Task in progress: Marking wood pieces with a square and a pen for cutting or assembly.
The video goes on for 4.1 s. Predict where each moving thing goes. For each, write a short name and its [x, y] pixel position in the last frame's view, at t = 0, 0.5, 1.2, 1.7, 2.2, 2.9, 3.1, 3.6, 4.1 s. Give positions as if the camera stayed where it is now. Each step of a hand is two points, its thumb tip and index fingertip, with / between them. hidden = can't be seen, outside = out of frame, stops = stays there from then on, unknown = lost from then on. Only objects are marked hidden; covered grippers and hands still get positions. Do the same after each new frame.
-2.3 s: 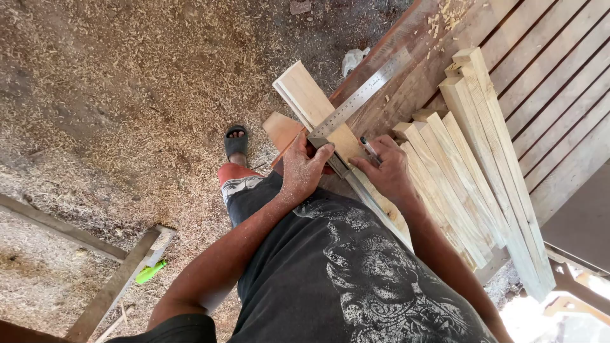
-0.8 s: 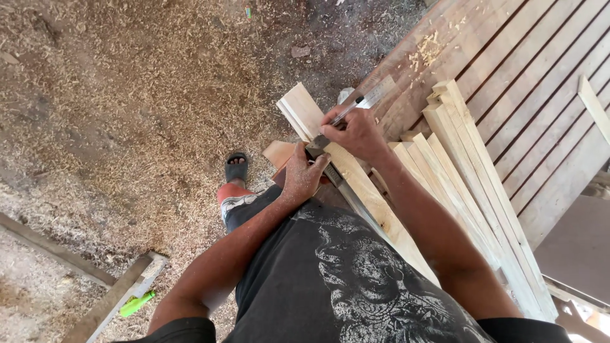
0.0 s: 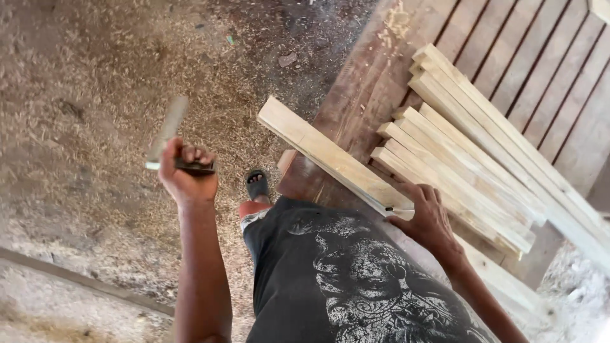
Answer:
metal try square: [168, 143] [215, 101] [219, 97] [204, 116] [291, 172] [293, 169] [293, 171] [298, 176] [292, 170]
pen with black cap: [400, 211] [419, 209] [396, 231] [402, 219] [354, 193] [325, 173] [326, 166] [333, 170] [328, 166]
long pale plank with dark knots: [391, 198] [389, 203] [384, 218] [384, 225] [356, 242] stops
long yellowish plank: hidden [366, 180] [392, 200] [393, 207] [372, 224] stops
left hand: [171, 143]/[177, 142] [238, 125]/[239, 108] [259, 103]/[242, 115] [242, 118]/[229, 113] [334, 189]/[328, 179] [283, 186]/[279, 188] [283, 191]/[282, 196] [289, 200]/[288, 203] [281, 185]/[285, 196]
right hand: [385, 220]/[399, 185] [403, 223]/[402, 200] [385, 237]/[391, 209] [382, 222]/[400, 197] [338, 186]/[335, 176] [320, 167]/[320, 161] [318, 170]/[319, 163] [320, 171]/[323, 167] [315, 166]/[317, 162]

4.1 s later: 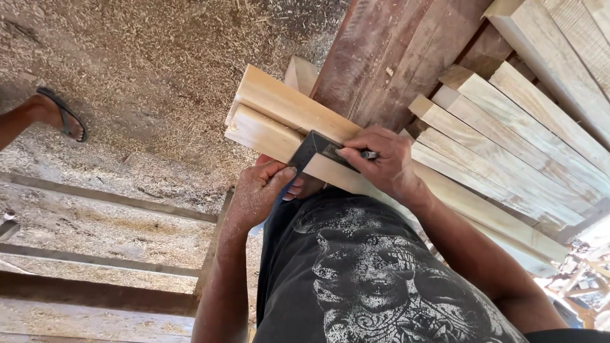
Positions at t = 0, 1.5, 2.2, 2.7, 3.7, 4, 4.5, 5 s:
metal try square: [309, 150] [305, 185] [457, 300] outside outside outside [541, 306] outside
pen with black cap: [362, 154] [312, 173] [492, 307] outside outside outside [500, 324] outside
long pale plank with dark knots: [381, 191] [381, 191] [381, 191] [421, 204] [523, 313] [533, 340] stops
left hand: [290, 170]/[297, 179] [297, 191]/[302, 199] [406, 304]/[411, 289] [414, 259]/[456, 261] outside/[518, 336] outside/[497, 334] [554, 303]/[576, 298] [534, 320]/[559, 320]
right hand: [341, 152]/[347, 145] [307, 178]/[311, 176] [467, 302]/[472, 293] outside outside outside [497, 332]/[494, 316] outside

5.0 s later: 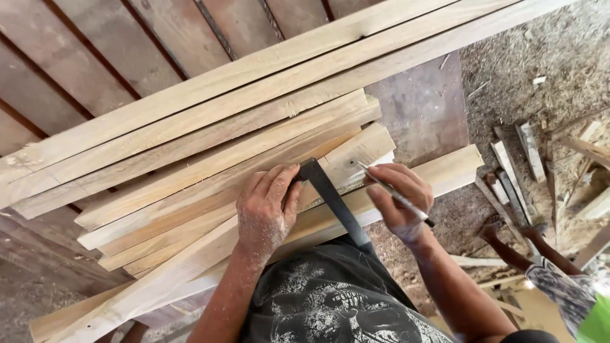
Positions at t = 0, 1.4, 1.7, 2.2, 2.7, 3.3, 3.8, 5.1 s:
metal try square: [327, 191] [318, 179] [319, 179] [330, 221] [396, 165] [461, 172] [420, 157] [368, 161]
pen with black cap: [396, 194] [356, 195] [356, 199] [366, 213] [420, 203] [488, 192] [439, 163] [435, 180]
long pale plank with dark knots: [227, 238] [227, 238] [227, 238] [227, 238] [181, 256] [230, 257] [233, 253] [301, 212]
left hand: [299, 183]/[295, 165] [296, 175]/[289, 157] [297, 174]/[290, 157] [300, 213]/[293, 194] [185, 273]/[134, 249] [206, 282]/[183, 266] [195, 300]/[193, 280] [350, 135]/[360, 112]
right hand: [372, 183]/[372, 169] [331, 180]/[332, 171] [331, 178]/[332, 172] [348, 221]/[328, 208] [399, 186]/[380, 185] [466, 187]/[438, 180] [428, 163]/[404, 163] [442, 166]/[424, 158]

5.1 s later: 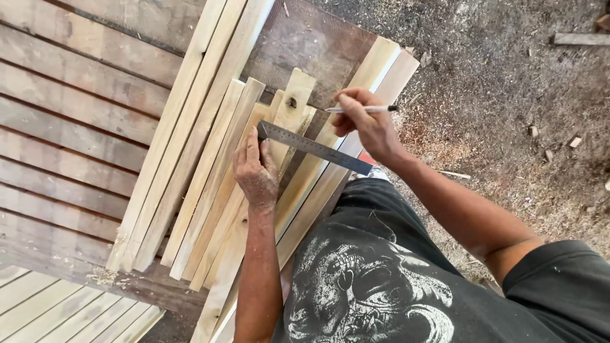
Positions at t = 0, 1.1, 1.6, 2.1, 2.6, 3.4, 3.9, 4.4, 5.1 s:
metal try square: [300, 144] [283, 133] [280, 131] [284, 135] [412, 10] [425, 35] [417, 17] outside [273, 117]
pen with black cap: [362, 109] [314, 130] [313, 131] [304, 148] [445, 31] [453, 61] [448, 39] [449, 16] [295, 111]
long pale plank with dark knots: [243, 229] [243, 229] [243, 229] [243, 229] [237, 213] [90, 103] stops
long yellowish plank: [297, 188] [297, 188] [297, 188] [297, 188] [297, 188] [297, 188] [283, 217] [240, 240] [213, 203]
left hand: [265, 143]/[252, 127] [268, 140]/[256, 124] [266, 142]/[255, 124] [275, 153]/[249, 136] [220, 280]/[195, 268] [205, 195]/[206, 179] [298, 221]/[273, 209] [244, 261]/[219, 247] [241, 117]/[229, 96]
right hand: [347, 97]/[337, 102] [298, 132]/[292, 124] [299, 133]/[291, 128] [302, 145]/[309, 142] [412, 33]/[406, 54] [428, 54]/[419, 69] [421, 37]/[410, 47] [418, 14]/[406, 35] [288, 121]/[303, 122]

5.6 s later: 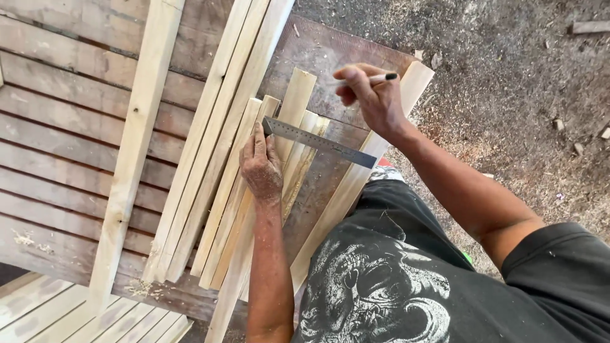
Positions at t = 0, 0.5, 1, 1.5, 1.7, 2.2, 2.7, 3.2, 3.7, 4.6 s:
metal try square: [307, 139] [301, 135] [300, 135] [296, 130] [349, 56] [321, 79] [297, 137] [300, 187] [274, 226] [269, 216]
pen with black cap: [370, 79] [323, 116] [319, 121] [324, 141] [381, 86] [359, 99] [337, 138] [322, 182] [306, 169] [285, 213]
long yellowish plank: [248, 224] [248, 224] [248, 224] [248, 224] [247, 221] [222, 265] [252, 265] [257, 289] stops
left hand: [271, 139]/[257, 123] [271, 137]/[258, 122] [275, 138]/[260, 124] [276, 150]/[251, 134] [270, 220]/[232, 218] [226, 259]/[210, 260] [264, 273]/[239, 268] [264, 223]/[242, 217] [259, 228]/[242, 214] [259, 219]/[247, 213]
right hand: [351, 67]/[339, 80] [307, 118]/[302, 114] [308, 125]/[306, 123] [317, 145]/[324, 144] [363, 84]/[360, 94] [337, 101]/[338, 112] [324, 144]/[331, 155] [317, 196]/[330, 203] [296, 160]/[290, 164] [274, 206]/[267, 205]

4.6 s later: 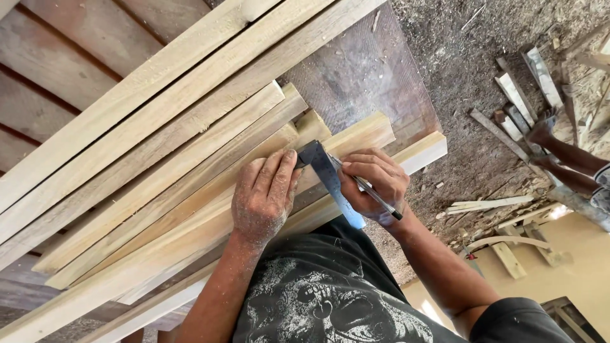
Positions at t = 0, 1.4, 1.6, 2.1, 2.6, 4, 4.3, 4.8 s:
metal try square: [326, 174] [332, 184] [329, 198] [394, 221] [425, 194] [384, 28] [402, 129] [282, 108]
pen with black cap: [368, 189] [376, 187] [427, 194] [374, 223] [432, 202] [454, 87] [433, 179] [325, 131]
long yellowish plank: [195, 233] [195, 233] [195, 233] [195, 233] [142, 243] outside [131, 234] [190, 189]
left hand: [298, 167]/[291, 150] [299, 168]/[292, 153] [297, 184]/[292, 171] [321, 231]/[324, 208] [86, 285]/outside outside [148, 245]/[103, 234] [276, 179]/[257, 135]
right hand: [341, 167]/[347, 164] [344, 168]/[347, 171] [414, 171]/[400, 179] [330, 231]/[313, 203] [398, 193]/[375, 189] [428, 99]/[397, 97] [388, 183]/[386, 167] [300, 145]/[299, 142]

